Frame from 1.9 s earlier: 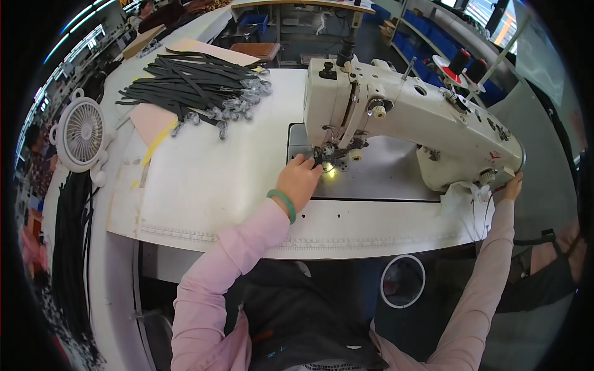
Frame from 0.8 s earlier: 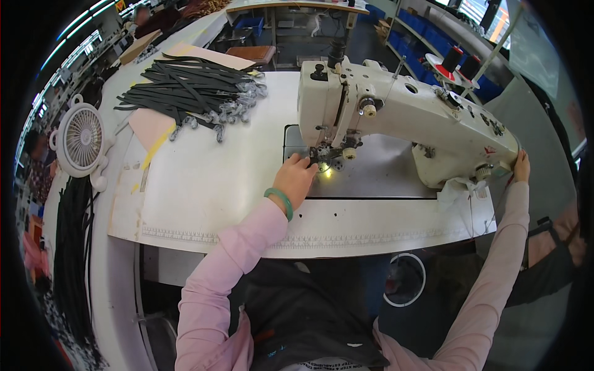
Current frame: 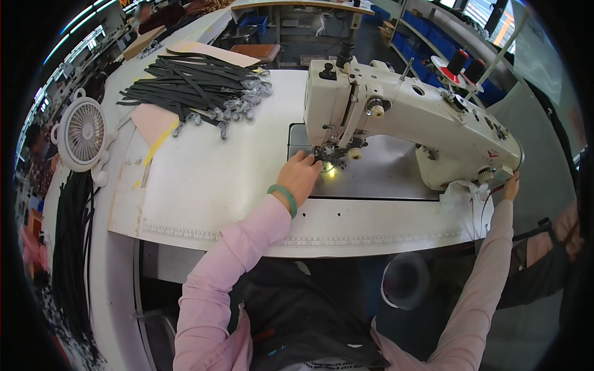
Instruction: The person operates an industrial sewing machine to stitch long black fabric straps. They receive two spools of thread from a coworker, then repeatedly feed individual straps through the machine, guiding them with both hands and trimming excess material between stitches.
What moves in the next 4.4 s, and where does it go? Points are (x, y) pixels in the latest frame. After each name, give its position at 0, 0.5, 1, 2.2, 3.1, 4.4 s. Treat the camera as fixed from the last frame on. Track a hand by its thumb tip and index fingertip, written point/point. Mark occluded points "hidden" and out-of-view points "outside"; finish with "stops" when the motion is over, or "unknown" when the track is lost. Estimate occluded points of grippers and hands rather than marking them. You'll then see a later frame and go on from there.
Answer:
sewing machine handwheel: (518, 157) (513, 156) (513, 161) (505, 140) (514, 160) (514, 160)
left hand: (311, 173)/(317, 165) (307, 174)/(312, 168) (310, 176)/(315, 167) (260, 136)/(258, 133) (266, 130)/(261, 126) (237, 142)/(230, 119)
right hand: (517, 168)/(513, 168) (511, 169)/(506, 170) (509, 174)/(505, 174) (509, 138)/(506, 144) (304, 266)/(308, 259) (275, 191)/(278, 185)

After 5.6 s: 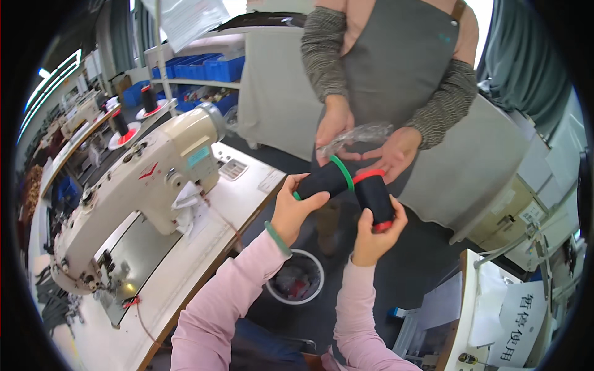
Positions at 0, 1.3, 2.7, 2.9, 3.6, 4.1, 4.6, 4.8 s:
black thread spool with green base: (324, 181) outside (189, 357) (187, 347) (184, 359) stops
black thread spool with red base: (375, 198) outside outside outside outside stops
left hand: (326, 195)/(311, 175) outside outside outside outside outside stops
right hand: (365, 211)/(393, 200) (154, 356)/(156, 370) outside/(155, 368) (162, 357)/(154, 367) (159, 360)/(155, 367) stops

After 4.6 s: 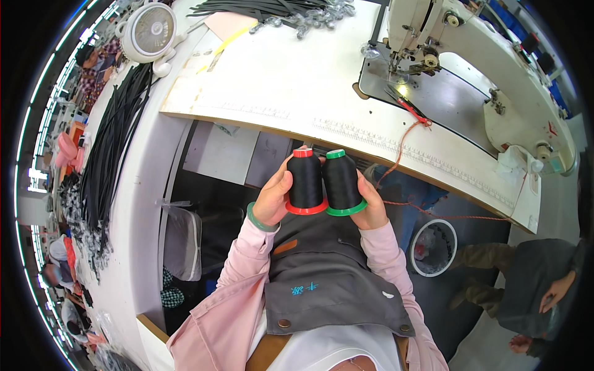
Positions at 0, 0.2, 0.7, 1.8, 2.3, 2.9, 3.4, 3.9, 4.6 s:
left hand: (287, 170)/(307, 150) (286, 172)/(307, 152) (291, 166)/(312, 150) (302, 181)/(315, 153) (299, 183)/(314, 153) (298, 183)/(314, 156) (299, 179)/(312, 161) (291, 177)/(309, 160) (305, 186)/(314, 152)

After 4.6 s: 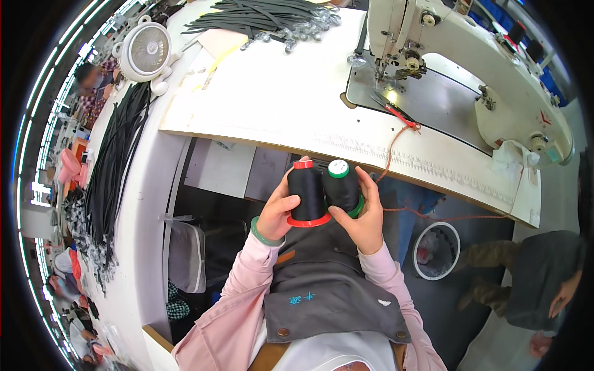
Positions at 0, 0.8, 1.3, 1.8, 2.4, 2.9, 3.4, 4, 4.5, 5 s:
black thread spool with green base: (343, 187) (364, 188) (478, 220) (499, 295) (524, 313) hidden hidden hidden hidden hidden
black thread spool with red base: (306, 194) (332, 197) (444, 200) (538, 265) (561, 243) hidden hidden hidden hidden hidden
black strap with wrapped metal clasp: hidden hidden hidden hidden hidden hidden (264, 37) (252, 103) (331, 169) (350, 138)
red thread snips on a cord: (395, 111) (395, 111) (395, 111) (395, 111) (395, 111) (395, 111) (402, 129) (387, 213) (345, 220) (358, 194)
left hand: (296, 197)/(305, 163) (325, 205)/(331, 158) (421, 170)/(442, 190) (534, 247)/(533, 256) (509, 247)/(506, 247) (313, 134)/(323, 126) (300, 60)/(304, 58) (334, 227)/(343, 222) (300, 82)/(312, 69) (348, 101)/(350, 79)
right hand: (332, 209)/(358, 169) (356, 211)/(368, 171) (481, 238)/(476, 207) (497, 309)/(505, 286) (524, 325)/(534, 304) (418, 137)/(419, 126) (411, 137)/(414, 129) (362, 199)/(348, 198) (331, 220)/(332, 227) (336, 189)/(326, 194)

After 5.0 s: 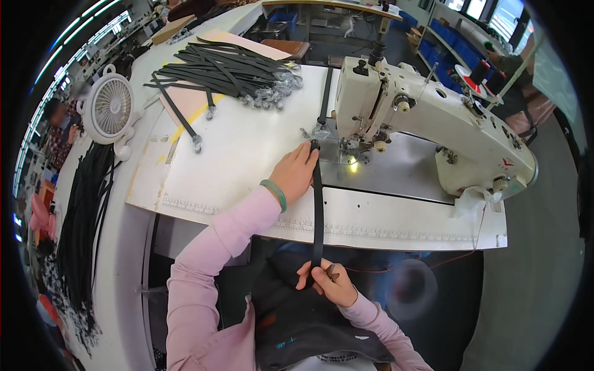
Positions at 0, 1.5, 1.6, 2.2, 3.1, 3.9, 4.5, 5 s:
black strap with wrapped metal clasp: (318, 218) (340, 209) (344, 208) (343, 207) (339, 207) stops
red thread snips on a cord: (331, 273) hidden (529, 203) hidden hidden hidden hidden hidden
left hand: (314, 176)/(315, 153) (331, 178)/(344, 163) (336, 179)/(346, 163) (336, 173)/(343, 160) stops
right hand: (311, 271)/(301, 274) (537, 164)/(534, 166) (534, 189)/(531, 186) (536, 183)/(530, 181) (533, 185)/(528, 182) (539, 169)/(539, 169) (540, 167)/(541, 171) (538, 165)/(537, 169)

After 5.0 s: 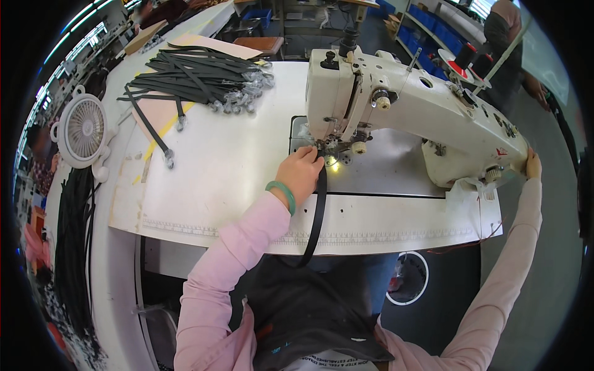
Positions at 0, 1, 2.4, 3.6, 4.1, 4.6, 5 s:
black strap with wrapped metal clasp: hidden hidden hidden (282, 108) (277, 106) (121, 102) (90, 245)
black strap with wrapped metal clasp: (319, 209) (321, 210) (315, 197) (328, 223) (325, 193) (328, 186) (330, 195)
red thread snips on a cord: hidden (518, 183) (324, 243) (304, 154) (347, 222) (344, 225) (342, 227)
left hand: (312, 173)/(319, 158) (313, 173)/(320, 160) (292, 122)/(299, 115) (276, 166)/(277, 155) (272, 162)/(273, 148) (59, 183)/(62, 171) (72, 282)/(75, 272)
right hand: (530, 147)/(529, 151) (519, 174)/(515, 172) (323, 237)/(321, 227) (309, 167)/(315, 162) (337, 218)/(326, 209) stops

